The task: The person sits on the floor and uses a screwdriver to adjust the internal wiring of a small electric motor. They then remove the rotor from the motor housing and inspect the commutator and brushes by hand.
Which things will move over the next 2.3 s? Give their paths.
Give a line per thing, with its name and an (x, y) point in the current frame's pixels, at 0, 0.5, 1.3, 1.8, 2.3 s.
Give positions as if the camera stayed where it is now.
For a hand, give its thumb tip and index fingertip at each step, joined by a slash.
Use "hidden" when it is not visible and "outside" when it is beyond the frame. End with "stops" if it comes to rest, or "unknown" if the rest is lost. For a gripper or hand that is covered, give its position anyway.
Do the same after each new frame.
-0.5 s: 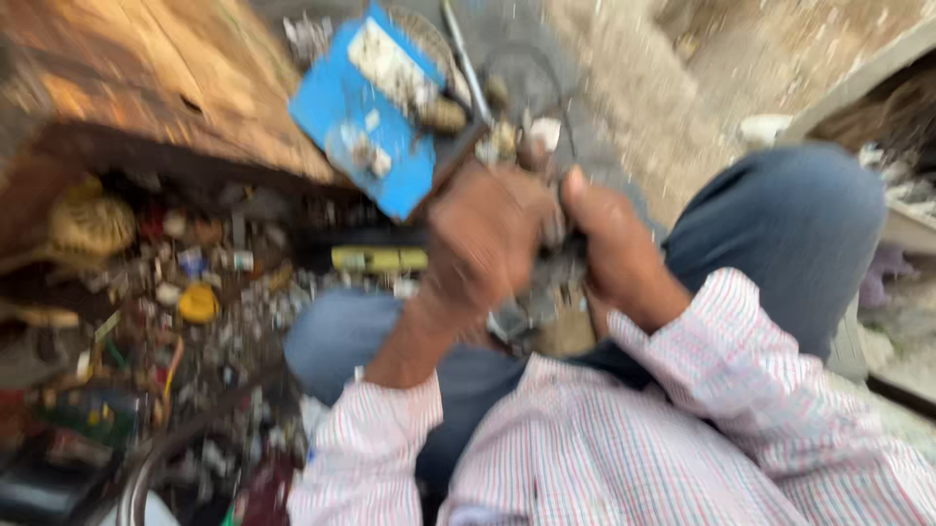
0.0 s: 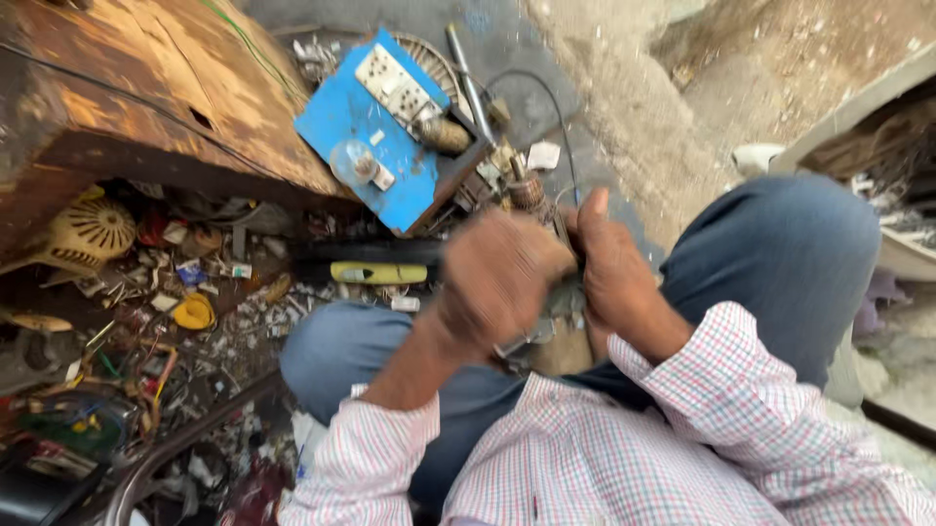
metal motor rotor with copper commutator and end plate: (547, 241) (549, 259) (546, 254) (555, 260) (556, 268)
left hand: (544, 246)/(552, 243) (528, 277)/(527, 278) (545, 276)/(545, 277) (542, 275)/(543, 267) (535, 293)/(534, 292)
right hand: (603, 196)/(537, 229) (592, 226)/(530, 244) (571, 226)/(522, 238) (583, 226)/(541, 243) (588, 234)/(534, 249)

